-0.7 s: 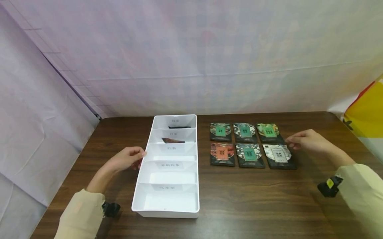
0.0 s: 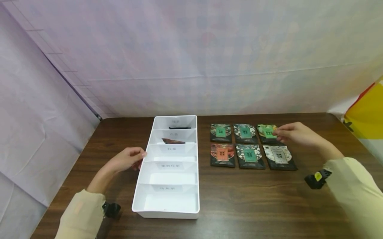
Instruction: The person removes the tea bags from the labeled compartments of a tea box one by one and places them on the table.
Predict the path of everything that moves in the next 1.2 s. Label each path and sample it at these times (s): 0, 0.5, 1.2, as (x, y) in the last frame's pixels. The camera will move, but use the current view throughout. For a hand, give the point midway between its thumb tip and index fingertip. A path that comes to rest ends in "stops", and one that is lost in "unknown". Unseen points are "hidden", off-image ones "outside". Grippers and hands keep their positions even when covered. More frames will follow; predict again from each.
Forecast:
right hand: (278, 131) (262, 127) unknown

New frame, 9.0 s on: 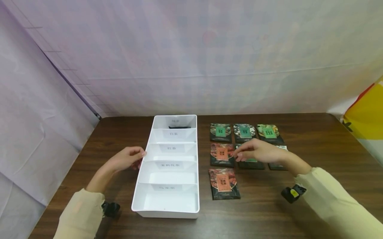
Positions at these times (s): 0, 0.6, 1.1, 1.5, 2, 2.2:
right hand: (240, 154) (225, 140) (210, 135) (201, 130) (198, 126) unknown

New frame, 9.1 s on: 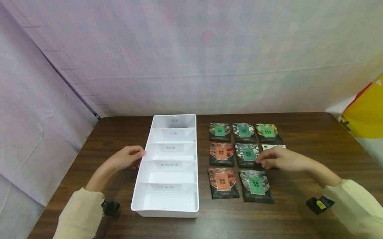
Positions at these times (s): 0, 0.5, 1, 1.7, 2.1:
right hand: (262, 160) (253, 153) (240, 144) (225, 138) (213, 133)

